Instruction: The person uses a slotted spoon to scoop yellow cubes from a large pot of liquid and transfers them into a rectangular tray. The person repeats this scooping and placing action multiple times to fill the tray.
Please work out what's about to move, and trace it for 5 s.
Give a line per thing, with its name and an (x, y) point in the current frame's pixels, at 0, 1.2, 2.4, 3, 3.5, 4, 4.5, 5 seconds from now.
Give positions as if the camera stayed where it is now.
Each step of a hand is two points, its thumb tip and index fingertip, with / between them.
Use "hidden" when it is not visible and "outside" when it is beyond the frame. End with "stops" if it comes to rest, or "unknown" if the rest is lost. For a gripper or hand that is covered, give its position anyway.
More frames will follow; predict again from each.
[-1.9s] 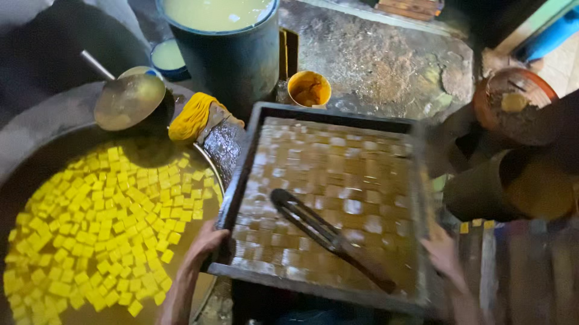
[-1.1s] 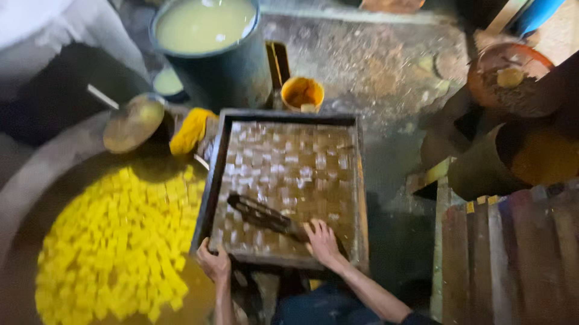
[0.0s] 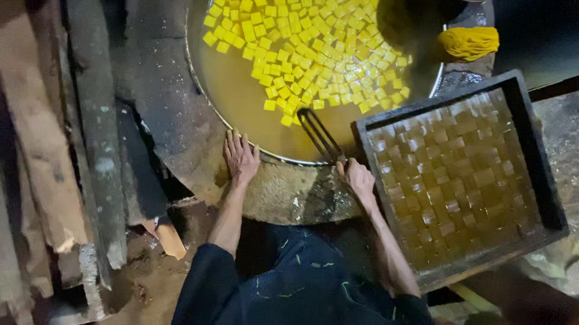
long dark slotted spoon: (327, 146) (316, 42) (328, 45) (317, 29) outside (461, 135) (473, 202) (479, 228)
scoopful of yellow cubes: hidden hidden hidden hidden (293, 8) (405, 123) (384, 159) (374, 153)
left hand: (256, 145)/(244, 132) (257, 138)/(248, 125) (260, 139)/(249, 126) (261, 139)/(251, 126) (260, 139)/(251, 126) (270, 138)/(264, 127) (362, 137)/(366, 131) (372, 137)/(375, 135)
right hand: (343, 163)/(349, 166) (317, 108)/(323, 114) (325, 102)/(334, 103) (317, 84)/(324, 86) (305, 61)/(303, 69) (405, 189)/(408, 186) (402, 221)/(411, 222) (409, 253)/(418, 253)

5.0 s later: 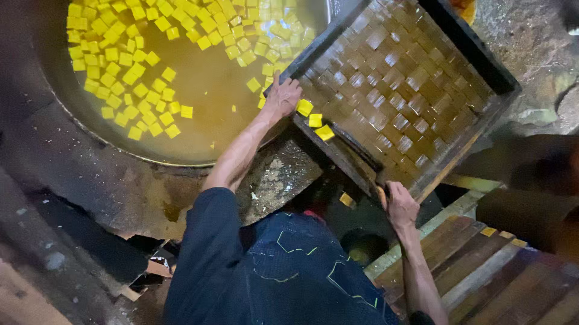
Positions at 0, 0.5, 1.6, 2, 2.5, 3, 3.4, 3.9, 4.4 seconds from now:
long dark slotted spoon: (364, 155) (362, 156) (237, 90) (221, 95) (140, 72) (129, 70) (169, 68) (164, 45) (180, 50)
scoopful of yellow cubes: (306, 110) (307, 110) (283, 105) stops
scoopful of yellow cubes: hidden hidden hidden hidden hidden (83, 49) (138, 49) (148, 35) (159, 29)
left hand: (295, 95)/(298, 92) (299, 104)/(307, 97) (182, 156)/(168, 145) (175, 160)/(160, 152) (166, 160)/(157, 154) (167, 156)/(160, 152) (170, 159)/(160, 153) (170, 155)/(151, 147) (170, 160)/(150, 151)
right hand: (379, 187)/(388, 182) (374, 184)/(383, 182) (269, 123)/(273, 119) (235, 113)/(249, 113) (152, 79)/(165, 77) (149, 84)/(161, 84) (188, 89)/(194, 91) (168, 56)/(180, 59) (193, 75)/(201, 82)

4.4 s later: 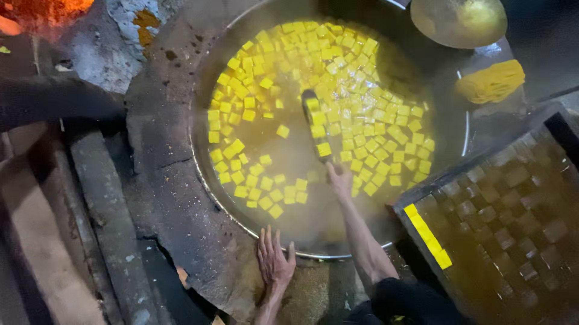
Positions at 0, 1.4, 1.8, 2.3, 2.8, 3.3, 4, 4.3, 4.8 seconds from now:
long dark slotted spoon: (321, 140) (497, 318) (516, 324) outside (505, 322) (339, 197) (416, 170) (537, 304) outside
scoopful of yellow cubes: (318, 125) (485, 289) (474, 296) (458, 288) (452, 283) stops
scoopful of yellow cubes: hidden hidden hidden hidden hidden hidden (421, 128) (526, 256) outside
left hand: (291, 244)/(275, 230) (375, 239)/(375, 231) (458, 275)/(461, 263) (450, 268)/(455, 266) (342, 236)/(342, 224) (307, 244)/(293, 230) (312, 237)/(300, 226) (330, 244)/(326, 236) (477, 316)/(479, 305)
right hand: (327, 165)/(329, 169) outside outside outside outside (348, 215)/(348, 225) (415, 213)/(415, 209) outside outside

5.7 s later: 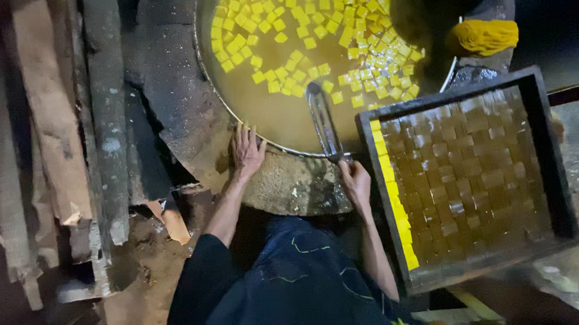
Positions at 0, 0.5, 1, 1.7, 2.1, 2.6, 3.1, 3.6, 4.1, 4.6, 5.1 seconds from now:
long dark slotted spoon: (327, 131) (311, 91) (295, 63) (366, 91) (419, 191) (426, 193) (419, 206) (431, 218) (416, 195) (428, 223) (427, 167)
scoopful of yellow cubes: hidden hidden (284, 44) (362, 68) (418, 165) (399, 154) (392, 155) (385, 142) (387, 152) (391, 163) (393, 156)
left hand: (267, 143)/(253, 127) (259, 144)/(246, 126) (262, 140)/(249, 125) (268, 147)/(256, 131) (279, 149)/(272, 133) (380, 151)/(392, 140) (387, 146)/(395, 145) (391, 165)/(403, 155) (381, 143)/(392, 132) (388, 174)/(397, 169) (293, 144)/(292, 130)
right hand: (343, 166)/(347, 170) (316, 98)/(325, 99) (294, 70)/(302, 78) (373, 130)/(379, 131) (415, 219)/(426, 219) (412, 232)/(424, 225) (406, 250)/(418, 243) (415, 256)/(424, 250) (413, 239)/(422, 230) (417, 269)/(430, 260) (413, 214)/(422, 205)

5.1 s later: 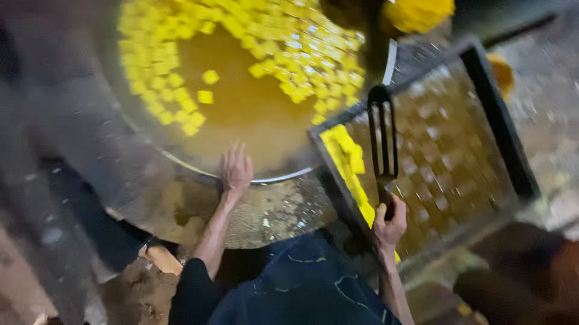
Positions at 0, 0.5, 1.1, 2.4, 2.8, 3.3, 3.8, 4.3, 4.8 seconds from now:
long dark slotted spoon: (385, 153) (272, 117) (241, 23) (393, 230) (410, 246) (279, 116) (225, 105) (205, 77) (258, 81)
scoopful of yellow cubes: hidden hidden (242, 2) (373, 202) (372, 194) stops
scoopful of yellow cubes: hidden hidden hidden hidden hidden hidden hidden (170, 71) (246, 65)
left hand: (250, 158)/(245, 143) (247, 161)/(233, 145) (244, 155)/(236, 143) (342, 170)/(344, 160) (350, 169)/(351, 151) (237, 166)/(218, 152) stops
right hand: (380, 203)/(387, 192) (280, 131)/(285, 140) (254, 54)/(255, 62) (402, 267)/(410, 260) (409, 292)/(418, 288) (302, 151)/(301, 154) (244, 118)/(250, 119) (219, 82)/(226, 80) (269, 102)/(275, 101)

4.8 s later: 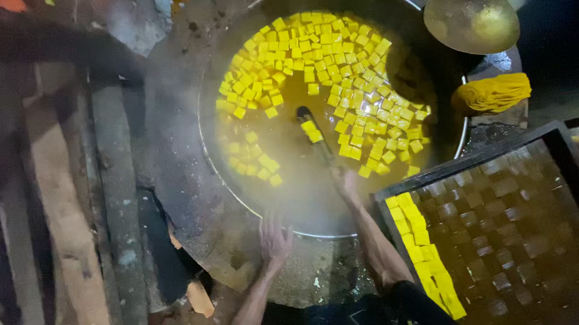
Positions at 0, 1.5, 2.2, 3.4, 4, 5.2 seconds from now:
long dark slotted spoon: (321, 146) outside outside (330, 171) (392, 128) (465, 230)
scoopful of yellow cubes: (312, 132) outside outside (458, 324) (458, 324) hidden
scoopful of yellow cubes: hidden hidden hidden hidden (407, 99) (407, 214)
left hand: (291, 226)/(278, 210) (348, 226)/(346, 214) outside (284, 219)/(270, 202) (279, 215)/(270, 204) (413, 235)/(416, 217)
right hand: (330, 167)/(335, 166) outside outside (329, 172)/(338, 174) (381, 165)/(379, 168) (454, 269)/(459, 269)

